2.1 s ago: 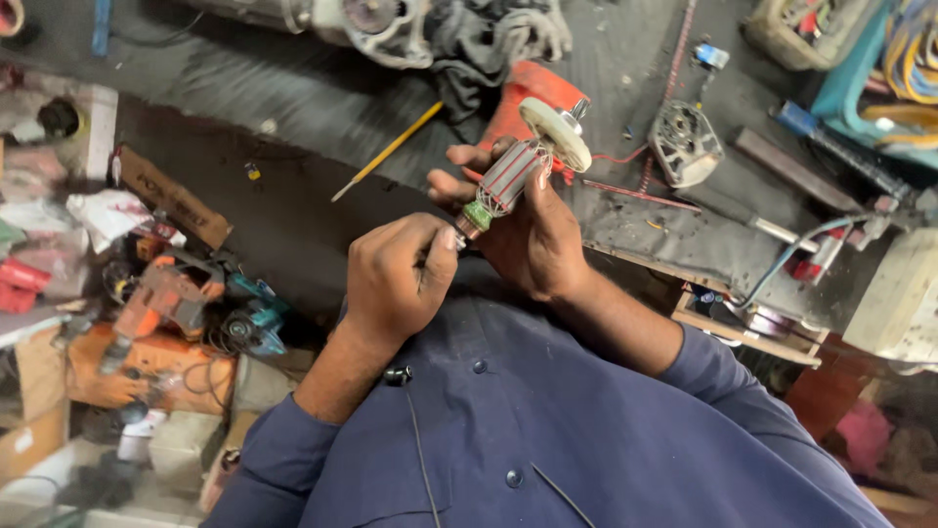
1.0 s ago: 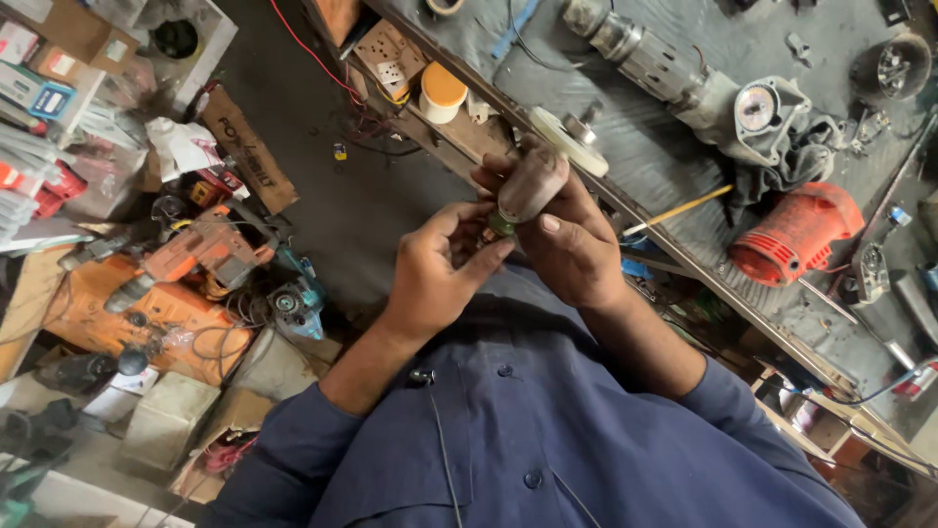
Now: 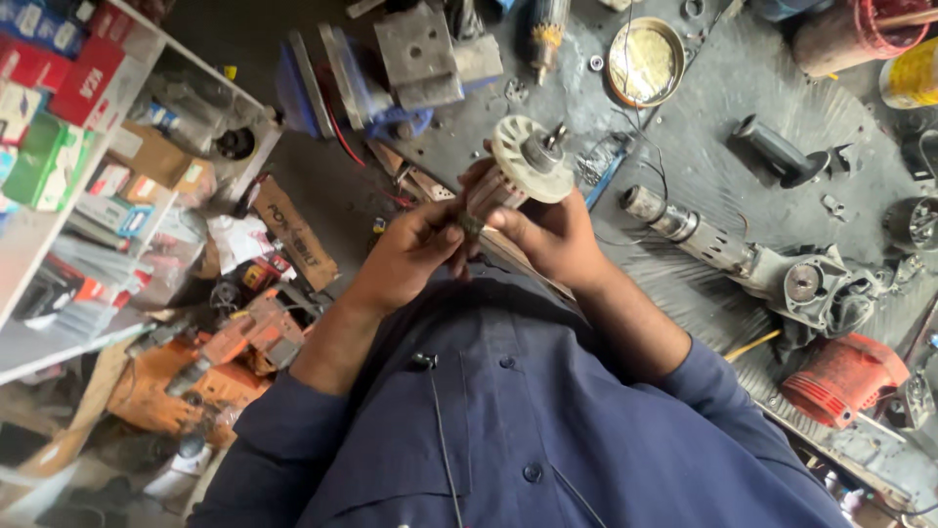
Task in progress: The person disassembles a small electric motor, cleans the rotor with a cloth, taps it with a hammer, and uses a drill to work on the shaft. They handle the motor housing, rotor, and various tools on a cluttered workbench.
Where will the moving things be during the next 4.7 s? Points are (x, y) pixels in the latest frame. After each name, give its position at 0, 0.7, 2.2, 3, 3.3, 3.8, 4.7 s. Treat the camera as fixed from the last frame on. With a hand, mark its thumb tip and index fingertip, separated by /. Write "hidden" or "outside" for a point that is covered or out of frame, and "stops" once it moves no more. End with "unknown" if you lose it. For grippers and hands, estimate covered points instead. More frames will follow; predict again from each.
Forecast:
motor rotor with white fan: (506, 182) (594, 176) (427, 32) (425, 41) outside (435, 14) (440, 20)
grey metal bracket with holes: (416, 53) (484, 107) (472, 96) stops
left hand: (459, 229)/(478, 207) (498, 151)/(505, 91) (319, 130)/(316, 112) (321, 58)/outside (256, 19)/outside (297, 33)/outside (293, 19)/outside
right hand: (493, 226)/(492, 172) (557, 185)/(594, 150) (384, 68)/(405, 21) (389, 84)/(398, 33) (391, 3)/outside (384, 49)/(395, 10) (383, 46)/outside

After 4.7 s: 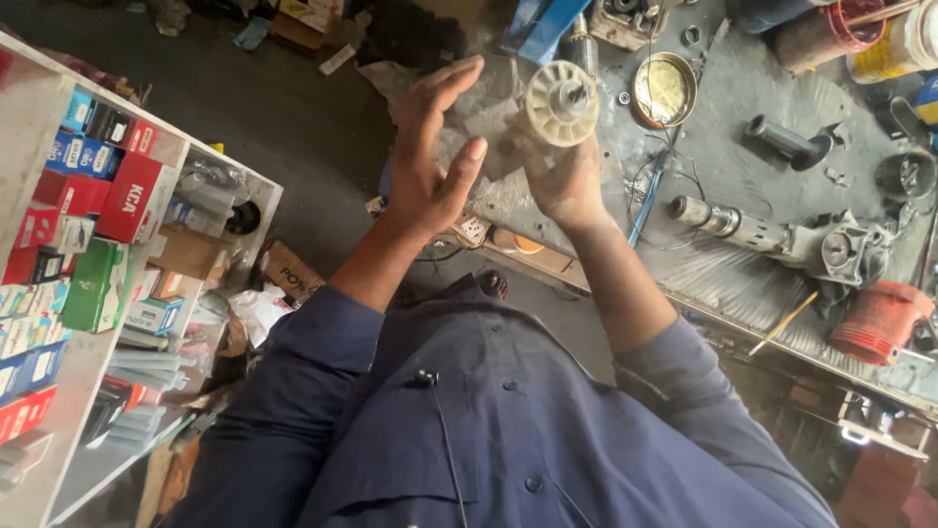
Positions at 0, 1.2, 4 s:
motor rotor with white fan: (560, 107) (536, 120) outside
left hand: (484, 141)/(474, 72) (515, 164)/(506, 88) unknown
right hand: (506, 133)/(522, 92) (501, 156)/(513, 120) outside

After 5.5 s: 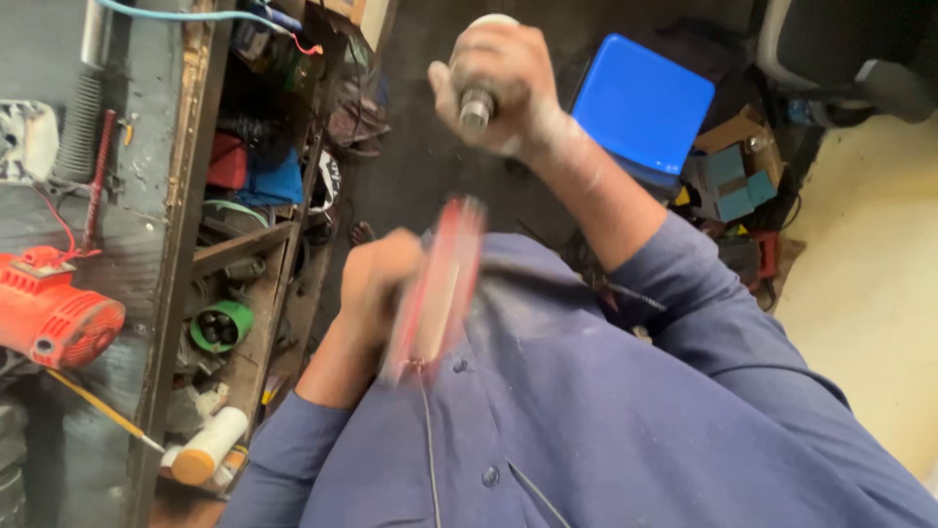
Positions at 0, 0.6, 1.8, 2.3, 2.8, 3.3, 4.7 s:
motor rotor with white fan: (484, 85) (474, 97) (512, 96) (532, 118) (499, 99) (496, 121) (410, 133)
red-headed hammer with dark brown handle: (428, 293) (437, 251) (354, 179) (385, 173) (414, 388) (436, 209) (286, 235)
left hand: (439, 264)/(425, 243) (433, 277)/(420, 256) (372, 226)/(375, 241) (397, 220)/(390, 235) (441, 309)/(429, 287) (429, 272)/(425, 255) (289, 280)/(303, 286)
right hand: (436, 65)/(469, 83) (434, 81)/(465, 95) (501, 72)/(509, 56) (492, 126)/(501, 111) (457, 82)/(483, 85) (466, 146)/(476, 107) (401, 158)/(399, 114)

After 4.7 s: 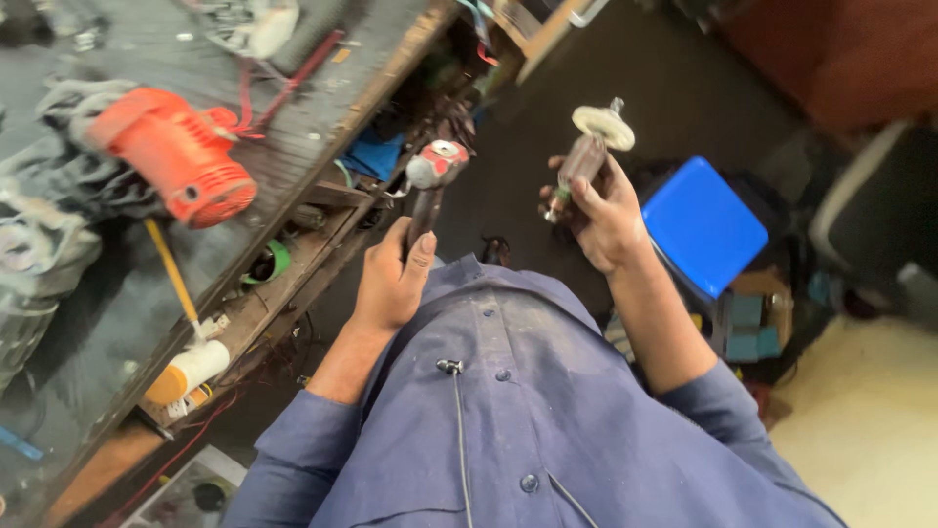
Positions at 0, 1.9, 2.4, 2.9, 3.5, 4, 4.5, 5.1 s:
motor rotor with white fan: (585, 158) outside (355, 0) (323, 113) (352, 202) (390, 258) (390, 265) (371, 236)
red-headed hammer with dark brown handle: (428, 198) outside stops
blue electric blower with black nozzle: hidden outside hidden hidden (635, 174) (647, 200) (636, 204) (629, 215)
left hand: (431, 235)/(426, 247) outside outside (294, 72)/(296, 59) (380, 196)/(341, 160) (406, 262)/(384, 238) (391, 271)/(381, 245) (384, 231)/(370, 197)
right hand: (575, 174)/(576, 140) outside unknown

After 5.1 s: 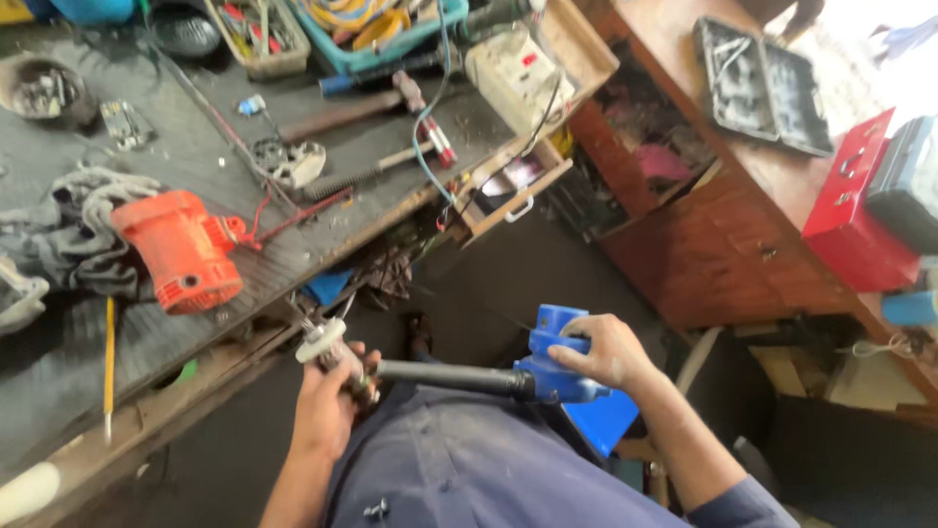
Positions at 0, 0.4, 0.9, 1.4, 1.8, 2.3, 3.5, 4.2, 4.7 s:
motor rotor with white fan: (334, 356) (309, 353) (318, 353) (324, 364) (327, 363) (332, 363) (344, 357) (340, 355) (351, 345)
blue electric blower with black nozzle: (554, 367) (553, 378) (553, 382) (547, 387) stops
left hand: (349, 353)/(340, 322) (322, 346)/(305, 321) (349, 355)/(313, 321) (358, 353)/(336, 331) (355, 349)/(342, 333) (364, 352)/(345, 336) (377, 351)/(355, 334) (370, 342)/(355, 326) (379, 325)/(366, 317)
right hand: (554, 353)/(565, 339) (557, 365)/(567, 350) (555, 369)/(566, 355) (553, 371)/(563, 357) (554, 371)/(565, 359) (554, 371)/(565, 359) (554, 372)/(561, 362) (554, 375)/(563, 369) (558, 367)/(567, 360)

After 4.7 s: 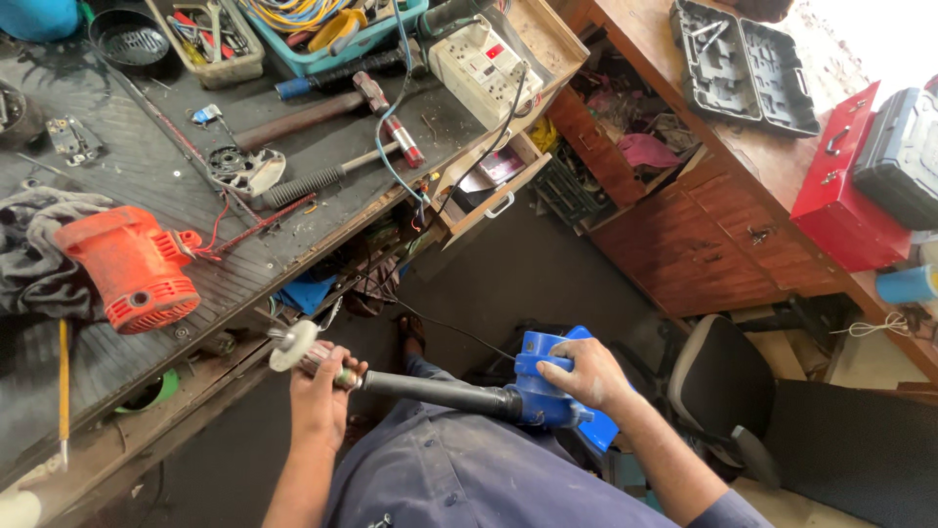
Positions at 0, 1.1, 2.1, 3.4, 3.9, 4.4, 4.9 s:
motor rotor with white fan: (315, 356) (332, 355) (351, 233) (317, 223) (159, 336) (164, 327) (171, 288)
blue electric blower with black nozzle: (538, 390) (552, 360) (613, 104) (551, 39) stops
left hand: (344, 334)/(331, 327) (328, 348)/(329, 305) (379, 231)/(371, 210) (345, 233)/(325, 204) (207, 338)/(154, 291) (201, 344)/(165, 284) (199, 305)/(168, 247)
right hand: (538, 367)/(549, 359) (540, 338)/(552, 328) outside outside (190, 342)/(163, 300) (185, 343)/(173, 295) (190, 303)/(185, 256)

